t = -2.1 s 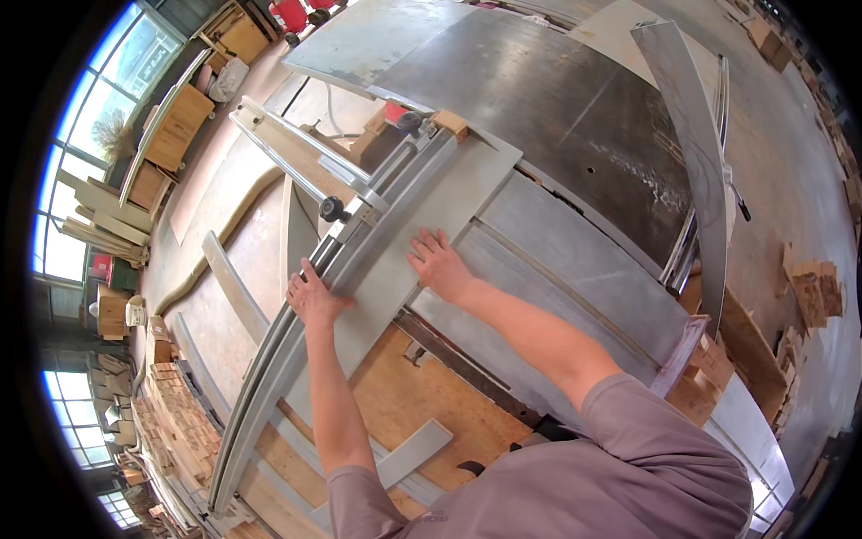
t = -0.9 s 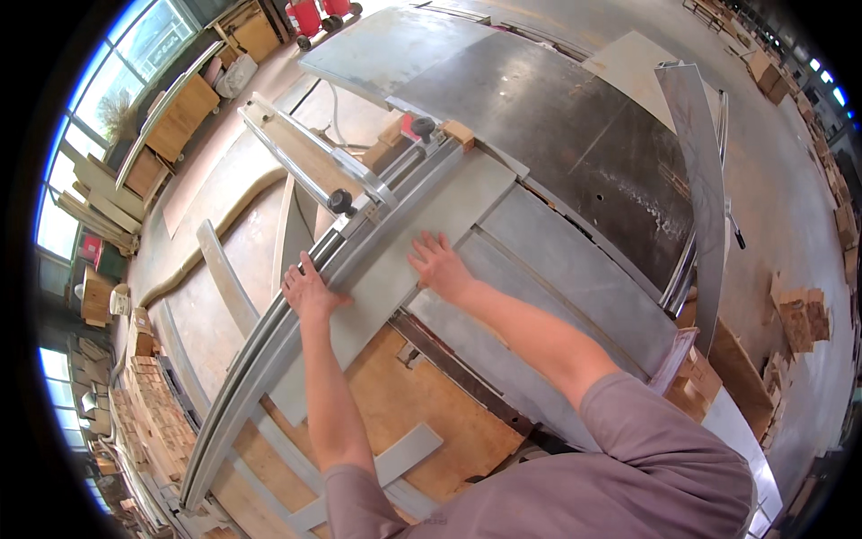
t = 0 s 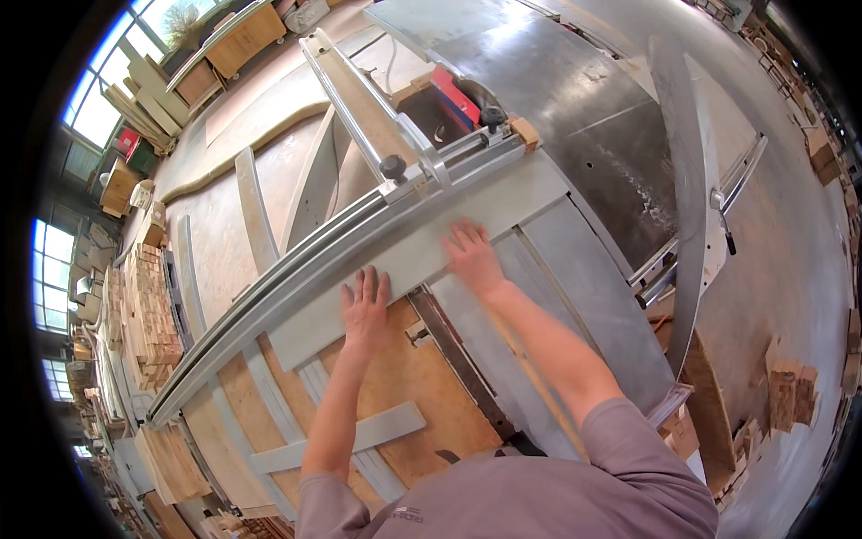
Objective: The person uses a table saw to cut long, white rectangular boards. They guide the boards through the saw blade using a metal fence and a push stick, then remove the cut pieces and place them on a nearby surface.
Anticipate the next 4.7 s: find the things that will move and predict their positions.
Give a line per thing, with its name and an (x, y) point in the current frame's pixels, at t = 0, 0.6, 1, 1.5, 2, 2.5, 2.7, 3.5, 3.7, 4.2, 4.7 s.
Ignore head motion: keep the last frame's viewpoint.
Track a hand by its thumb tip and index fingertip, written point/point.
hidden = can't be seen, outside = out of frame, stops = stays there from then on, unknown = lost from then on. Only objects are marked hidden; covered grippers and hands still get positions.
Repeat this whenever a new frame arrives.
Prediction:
wide white board: (415, 259) (394, 279) (361, 340) (303, 409) (373, 361) (380, 357) (377, 359) (325, 433) (326, 438) (333, 396) (336, 379)
sliding saw table with crosscut fence: (471, 317) (505, 344) stops
left hand: (382, 313)/(382, 275) (310, 349)/(317, 325) (258, 416)/(261, 399) (236, 447)/(231, 437) (307, 402)/(306, 387) (326, 404)/(332, 379) (328, 404)/(336, 378) (266, 459)/(259, 450) (268, 463)/(262, 456) (269, 441)/(267, 432) (291, 422)/(292, 416)
right hand: (449, 269)/(447, 240) (530, 244)/(554, 216) (470, 296)/(472, 268) (449, 399)/(466, 377) (501, 319)/(498, 300) (519, 319)/(510, 301) (517, 332)/(506, 307) (419, 466)/(446, 422) (424, 469)/(453, 440) (448, 358)/(458, 336) (460, 323)/(449, 314)

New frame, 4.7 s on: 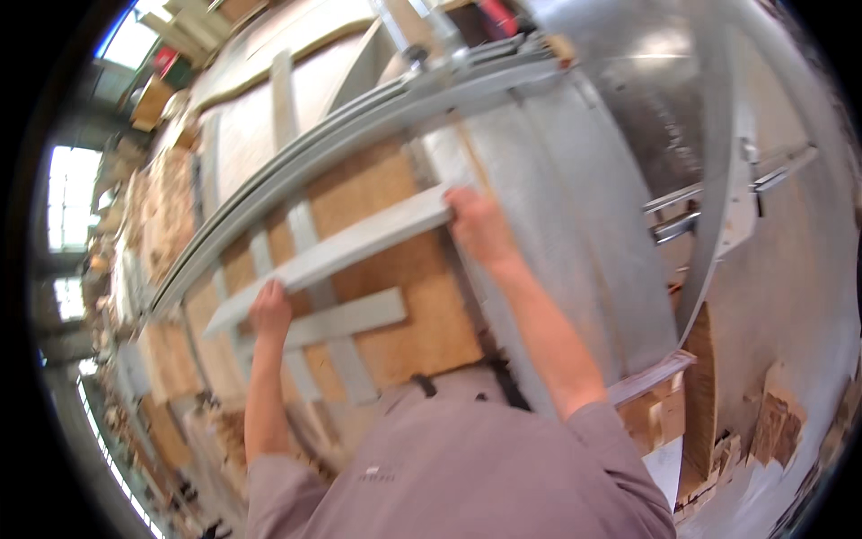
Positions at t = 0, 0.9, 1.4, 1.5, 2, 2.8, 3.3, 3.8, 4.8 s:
small white offcut: hidden hidden (568, 65) (568, 65) (577, 75) (633, 115) (696, 291) hidden hidden
metal rip fence with lever clamp: (725, 168) (725, 168) (725, 168) (725, 168) (725, 168) (725, 168) (725, 168) (718, 179) (696, 171)
sliding saw table with crosscut fence: (492, 236) (486, 206) (458, 208) (457, 210) (454, 217) (482, 225) (470, 227) (507, 253) (507, 253)
left hand: (278, 293)/(280, 287) (323, 125)/(320, 123) (316, 127)/(313, 128) (314, 128)/(311, 129) (315, 126)/(311, 128) (325, 122)/(320, 120) (314, 123)/(307, 112) (746, 163)/(743, 156) (679, 114)/(668, 110)
right hand: (462, 210)/(452, 198) (641, 150)/(641, 148) (584, 58)/(583, 52) (575, 52)/(573, 45) (575, 59)/(565, 49) (638, 140)/(641, 148) (706, 323)/(713, 323) (682, 316)/(691, 309) (718, 324)/(725, 317)

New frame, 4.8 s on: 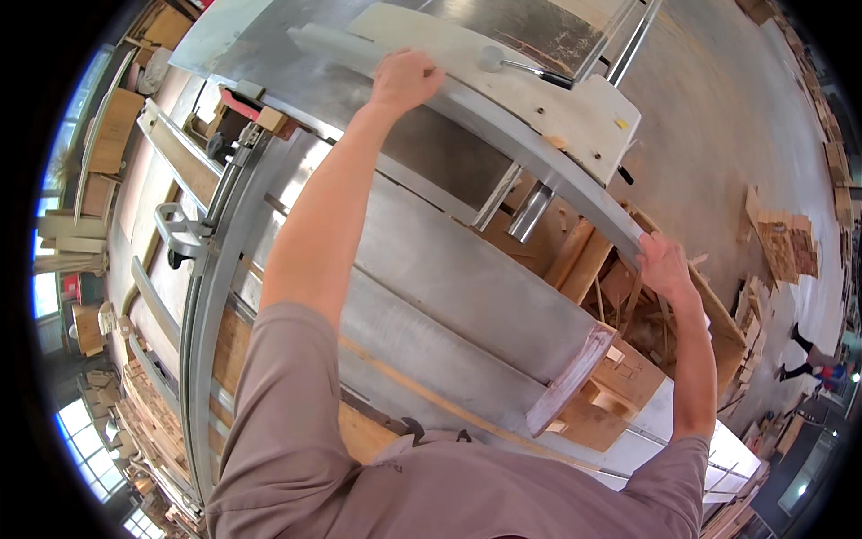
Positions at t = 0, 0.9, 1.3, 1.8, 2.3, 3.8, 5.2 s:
narrow white board: hidden hidden hidden hidden hidden (297, 466) (468, 191)
metal rip fence with lever clamp: (505, 115) (503, 122) (502, 123) (498, 139) (495, 155) (495, 141) (495, 141)
left hand: (439, 70)/(423, 77) (449, 82)/(425, 94) (464, 94)/(441, 107) (455, 111)/(436, 125) (439, 127)/(421, 141) (313, 467)/(291, 449) (432, 226)/(392, 200)
right hand: (643, 257)/(647, 245) (628, 173)/(631, 175) (632, 163)/(641, 168) (625, 175)/(639, 184) (619, 190)/(634, 199) (609, 230)/(610, 220) (569, 301)/(590, 261)

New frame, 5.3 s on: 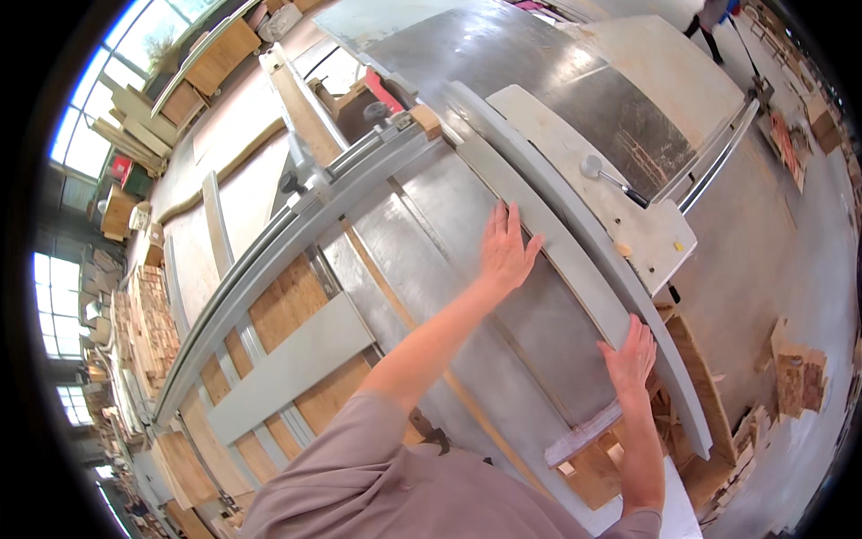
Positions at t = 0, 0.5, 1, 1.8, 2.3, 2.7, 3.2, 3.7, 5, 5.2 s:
narrow white board: (550, 236) (552, 238) (550, 234) (545, 231) (537, 235) (534, 243) (550, 250) (547, 248) (567, 397) (539, 464)
wooden push block: (593, 458) (593, 458) (593, 458) (593, 458) (593, 458) (593, 458) (593, 458) (593, 458) (642, 487) (673, 524)
left hand: (536, 237)/(509, 205) (516, 208)/(492, 181) (502, 197)/(480, 171) (509, 202)/(488, 172) (505, 199)/(488, 170) (500, 198)/(482, 169) (522, 216)/(527, 193) (504, 224)/(534, 198) (519, 386)/(549, 372) (520, 465)/(545, 452)
right hand: (604, 345)/(631, 315) (612, 348)/(620, 324) (608, 339)/(608, 320) (585, 341)/(592, 341) (588, 350)/(594, 347) (656, 289)/(658, 295) (666, 305)/(666, 305) (603, 343)/(607, 333) (619, 471)/(621, 475) (667, 514)/(672, 512)

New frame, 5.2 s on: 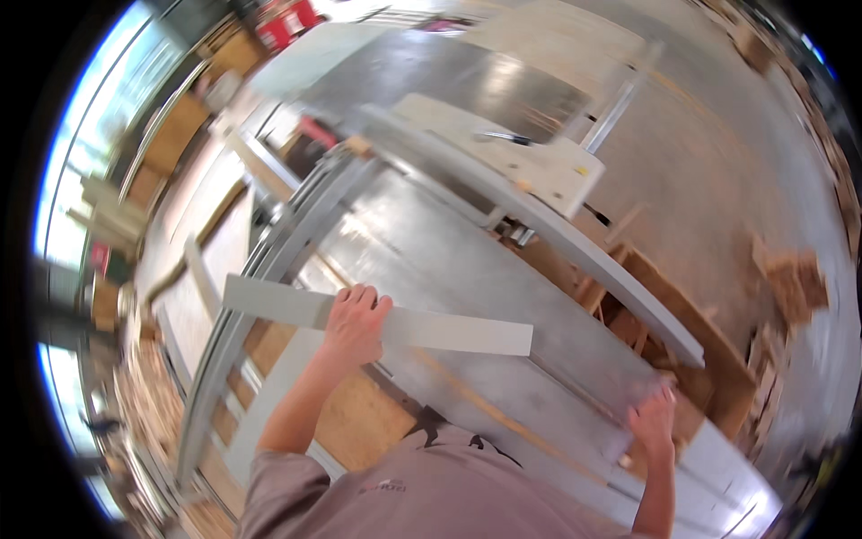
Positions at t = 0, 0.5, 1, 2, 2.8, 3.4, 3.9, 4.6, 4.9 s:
wide white board: (276, 391) (276, 391) (276, 391) (311, 472) (648, 296) (614, 321) (613, 296) (625, 266) (622, 266)
narrow white board: (377, 321) (413, 361) (400, 464) (415, 467) stops
wooden push block: (660, 424) hidden hidden hidden (754, 427) stops
left hand: (372, 332)/(382, 311) (403, 372)/(411, 350) (374, 484)/(357, 475) (316, 485)/(328, 468) (629, 313)/(578, 309) (634, 303)/(618, 291) (535, 275)/(506, 262) (518, 242)/(488, 229) (518, 241)/(488, 229)
right hand: (635, 408)/(643, 405) (565, 392)/(564, 362) (510, 414)/(489, 396) (393, 410)/(348, 411) (789, 349)/(769, 304) (703, 388)/(700, 384) (675, 385)/(697, 373) (670, 376)/(684, 347) (670, 374)/(680, 346)

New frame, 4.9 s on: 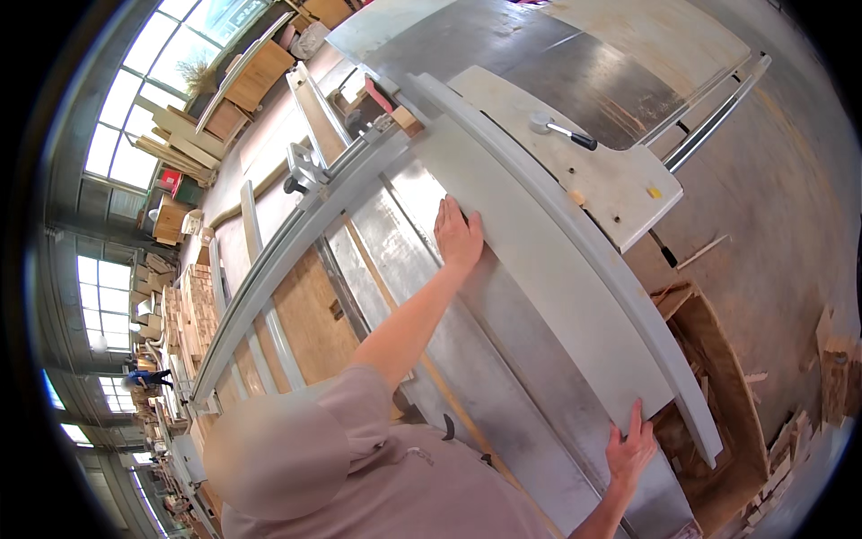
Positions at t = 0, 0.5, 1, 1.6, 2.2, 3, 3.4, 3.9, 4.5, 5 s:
wide white board: (552, 263) (556, 263) (529, 240) (499, 211) (468, 193) (450, 166) (439, 154) (418, 141) (400, 137) (393, 129)
sliding saw table with crosscut fence: (397, 337) (397, 337) (394, 313) (380, 290) (355, 264) (340, 238) (339, 223) (328, 204) (323, 190) (322, 180)
left hand: (475, 215)/(448, 197) (466, 210)/(444, 194) (456, 196)/(439, 180) (445, 182)/(428, 168) (431, 169)/(414, 156) (536, 295)/(512, 250) (520, 265)/(493, 226) (490, 240)/(467, 205) (464, 214)/(445, 186) (446, 197)/(431, 172)
right hand: (615, 428)/(639, 400) (609, 424)/(635, 393) (606, 402)/(629, 373) (600, 387)/(621, 356) (581, 366)/(603, 332) (533, 274)/(558, 250) (515, 247)/(533, 227) (537, 200)/(533, 197) (498, 168)/(495, 167) (478, 151)/(474, 150)

